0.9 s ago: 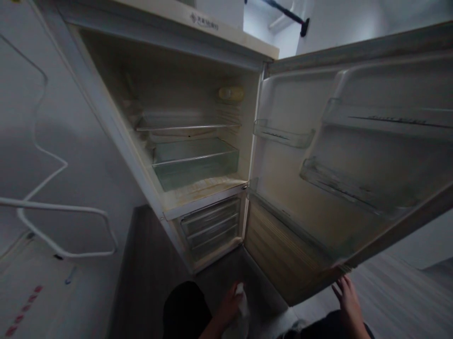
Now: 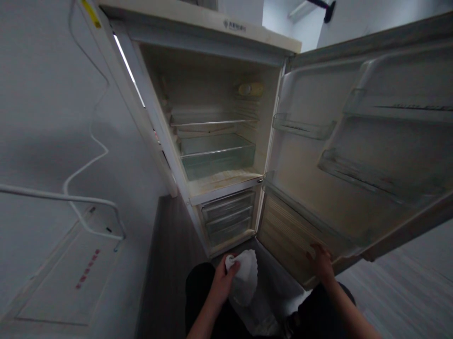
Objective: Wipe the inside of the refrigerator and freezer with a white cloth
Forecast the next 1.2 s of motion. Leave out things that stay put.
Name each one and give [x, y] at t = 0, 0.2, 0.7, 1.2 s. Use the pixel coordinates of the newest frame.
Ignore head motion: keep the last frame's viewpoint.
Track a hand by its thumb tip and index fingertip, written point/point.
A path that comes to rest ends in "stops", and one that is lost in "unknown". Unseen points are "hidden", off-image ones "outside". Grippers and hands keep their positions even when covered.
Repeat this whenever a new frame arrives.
white cloth: [243, 275] [246, 274] [263, 258] [266, 256]
ribbed freezer door: [294, 240] [311, 234] stops
left hand: [239, 262]/[237, 260] [241, 259]/[238, 258] [252, 247]/[246, 244] [268, 259]/[263, 255]
right hand: [305, 250]/[304, 245] [300, 257]/[296, 246] [285, 253]/[282, 240] [270, 260]/[272, 265]

